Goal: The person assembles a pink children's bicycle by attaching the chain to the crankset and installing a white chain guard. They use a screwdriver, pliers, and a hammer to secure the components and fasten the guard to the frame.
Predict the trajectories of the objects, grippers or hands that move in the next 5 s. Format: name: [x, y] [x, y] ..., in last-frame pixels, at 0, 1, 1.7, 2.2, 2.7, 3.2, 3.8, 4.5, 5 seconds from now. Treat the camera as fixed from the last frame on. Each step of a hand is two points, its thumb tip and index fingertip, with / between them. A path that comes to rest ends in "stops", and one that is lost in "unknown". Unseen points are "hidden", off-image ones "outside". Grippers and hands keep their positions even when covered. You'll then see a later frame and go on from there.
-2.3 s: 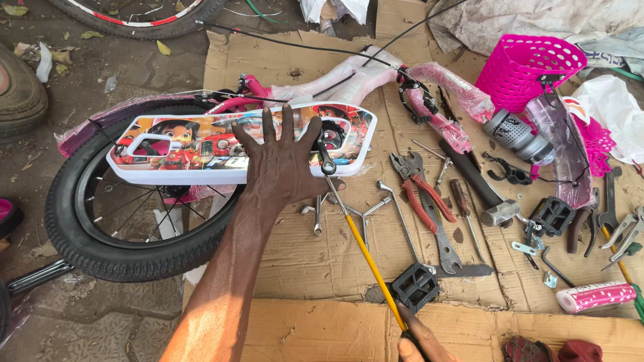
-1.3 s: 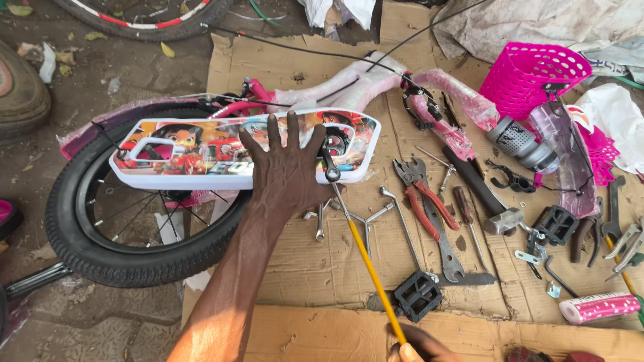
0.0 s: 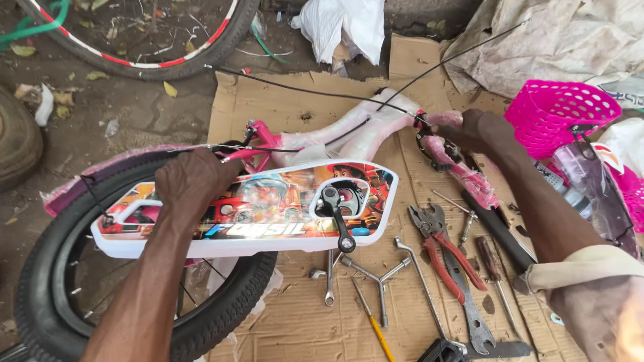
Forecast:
pink children's bicycle: [292, 151] [296, 92] [322, 144] [327, 149] [327, 149] [327, 149] [316, 146] [323, 152] [321, 151]
white chain guard with cartoon print: [247, 211] [247, 211] [247, 211] [285, 284] [267, 303] [250, 304] [248, 307] [236, 309] [233, 299]
hammer with black handle: [506, 239] [506, 239] [506, 239] [506, 239] [506, 239] [506, 239] [506, 239] [489, 219] [489, 218]
left hand: [240, 164]/[209, 175] [214, 154]/[177, 177] [249, 225]/[215, 239] [275, 257]/[233, 265] [368, 299]/[356, 288] [352, 240]/[330, 226] [337, 240]/[328, 214] [330, 234]/[333, 211] [329, 229]/[329, 207]
right hand: [435, 131]/[466, 139] [502, 100]/[498, 104] [424, 203]/[422, 183] [363, 258]/[335, 216] [353, 224]/[336, 216] [349, 206]/[334, 207] [412, 208]/[409, 196] [492, 220]/[480, 224] [490, 218]/[487, 224]

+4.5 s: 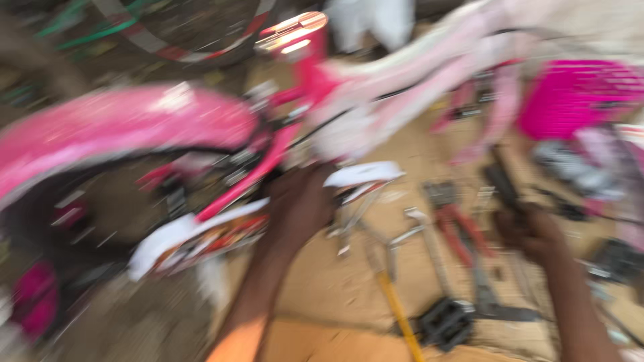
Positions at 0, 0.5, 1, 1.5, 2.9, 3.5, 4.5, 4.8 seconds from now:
pink children's bicycle: [327, 111] [327, 112] [323, 109] [329, 102] [314, 109] stops
white chain guard with cartoon print: [252, 223] [253, 219] [249, 223] [249, 215] [235, 226] stops
hammer with black handle: [508, 196] [508, 197] [512, 202] [518, 203] [356, 171] [341, 186] [366, 170] [354, 176]
left hand: [334, 183]/[336, 162] [335, 182]/[335, 162] [336, 198]/[342, 179] [337, 192]/[344, 174] [302, 199]/[304, 197] [301, 197]/[307, 183] [314, 200]/[308, 191] [317, 201]/[305, 195]
right hand: [511, 196]/[498, 201] [508, 195]/[505, 201] [525, 204]/[524, 196] [494, 187]/[510, 181] [427, 200]/[390, 176] [425, 225]/[391, 201] [427, 205]/[390, 173] [426, 211]/[395, 189]

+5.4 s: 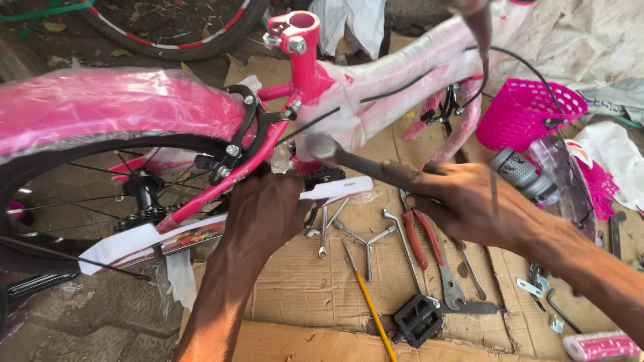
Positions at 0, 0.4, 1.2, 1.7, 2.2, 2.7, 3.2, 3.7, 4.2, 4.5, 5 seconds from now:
white chain guard with cartoon print: [216, 227] [220, 228] [236, 227] [236, 224] [233, 221] [236, 218] [233, 220] [234, 220] [233, 220] [233, 222] [241, 220]
hammer with black handle: [374, 170] [393, 167] [464, 171] [461, 201] [493, 201] [488, 209] stops
red-handled pliers: [418, 223] [418, 223] [418, 223] [418, 223] [418, 223] [418, 223] [416, 205] [424, 223] [423, 222] [408, 202] [412, 208]
long bent steel socket wrench: [406, 251] [406, 251] [406, 251] [406, 251] [406, 251] [406, 251] [409, 215] [453, 232] [458, 234] [449, 252] [449, 252]
left hand: [313, 196]/[295, 197] [306, 201]/[298, 193] [341, 195]/[328, 183] [332, 189]/[333, 168] [331, 175]/[334, 160] [334, 176]/[330, 166] [335, 172]/[332, 164] [331, 173]/[330, 160] [333, 169]/[332, 167] stops
right hand: [411, 207]/[385, 167] [418, 216]/[397, 165] [402, 232]/[416, 195] [426, 249]/[435, 224] [468, 229]/[472, 212] [385, 252]/[386, 246] [395, 226]/[402, 216] [391, 243]/[389, 237] [392, 240]/[391, 238] [412, 213]/[411, 212] [388, 208]/[394, 208]

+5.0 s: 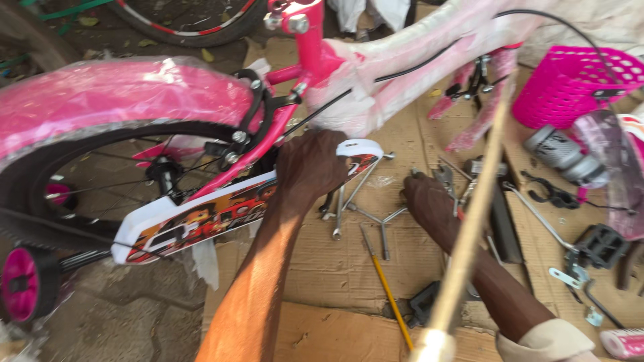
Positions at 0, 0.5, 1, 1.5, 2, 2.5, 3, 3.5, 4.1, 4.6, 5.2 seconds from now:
white chain guard with cartoon print: [247, 204] [237, 209] [233, 211] [233, 210] [234, 208] [230, 212] [229, 212] [228, 209] [226, 211] [225, 211] [231, 206]
long yellow screwdriver with green handle: [395, 310] [395, 310] [395, 310] [395, 310] [395, 310] [395, 310] [395, 310] [395, 310] [395, 310] [395, 310] [378, 287]
red-handled pliers: [428, 195] [432, 208] stops
left hand: [345, 155]/[344, 146] [343, 158]/[343, 143] [339, 163]/[341, 142] [344, 164]/[338, 149] [342, 166]/[335, 146] [336, 166]/[330, 153] [339, 164]/[328, 152] [344, 158]/[330, 147] [341, 156]/[329, 143] [346, 158]/[331, 143] [342, 157]/[349, 138]
right hand: [405, 192]/[413, 192] [395, 184]/[396, 181] [383, 153]/[378, 145] [364, 145]/[359, 139] [357, 150]/[352, 143] [355, 147]/[351, 141] [353, 144]/[347, 138] [351, 142]/[347, 137] [360, 149]/[342, 139] [353, 152]/[351, 136] [439, 299]/[432, 284]

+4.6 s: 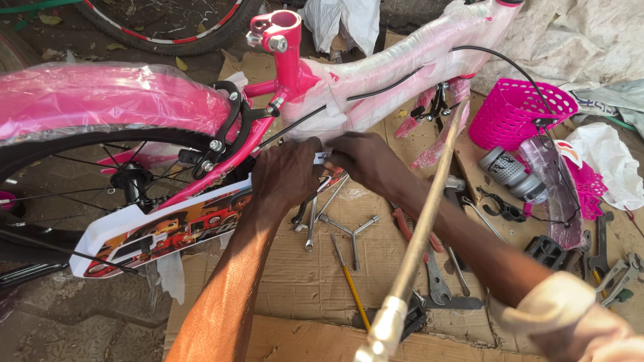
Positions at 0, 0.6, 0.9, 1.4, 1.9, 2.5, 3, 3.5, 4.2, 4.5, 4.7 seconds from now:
long yellow screwdriver with green handle: [364, 316] [356, 292] [436, 226] [477, 98] [459, 83] [448, 90] [444, 81] [444, 86] [450, 89] [510, 114] [465, 133]
left hand: [327, 168]/[313, 154] [323, 167]/[330, 149] [322, 167]/[328, 148] [331, 169]/[325, 152] [327, 167]/[327, 143] [318, 166]/[324, 151] [325, 169]/[333, 150] [324, 169]/[332, 150] [317, 165]/[328, 137] [320, 169]/[321, 142] [325, 169]/[324, 140]
right hand: [334, 163]/[332, 148] [412, 302]/[405, 289] [486, 237]/[485, 212] [595, 64]/[567, 65] [572, 48]/[562, 37] [545, 56]/[577, 3] [532, 27]/[545, 5] [517, 29]/[540, 8] [543, 39]/[578, 3] [519, 111]/[505, 86] [501, 117]/[503, 94]

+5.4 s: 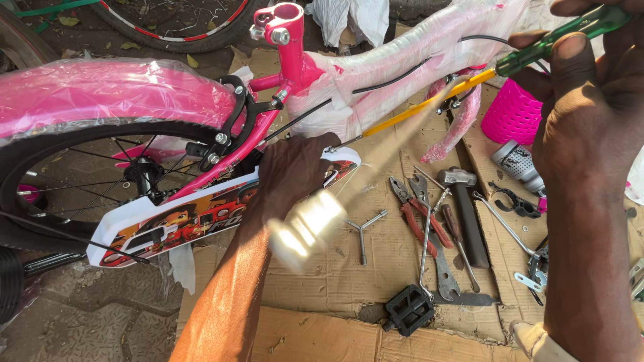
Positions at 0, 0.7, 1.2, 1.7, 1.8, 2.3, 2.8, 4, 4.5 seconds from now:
long yellow screwdriver with green handle: [453, 92] [435, 88] [430, 78] [429, 89] [431, 85] [427, 80] [433, 92] [437, 92] [438, 82]
left hand: [328, 162]/[329, 140] [320, 165]/[331, 146] [325, 165]/[332, 150] [323, 160]/[332, 148] [321, 162]/[331, 146] [320, 162]/[331, 145] [324, 162]/[334, 145] [331, 167]/[340, 149] [335, 162]/[342, 147]
right hand: [565, 56]/[593, 20] [533, 44]/[552, 14] [482, 88]/[466, 74] [489, 72]/[475, 49] [491, 69]/[470, 47] [479, 62]/[471, 53] [486, 69]/[467, 62] [480, 72]/[462, 68] [487, 78]/[449, 61]

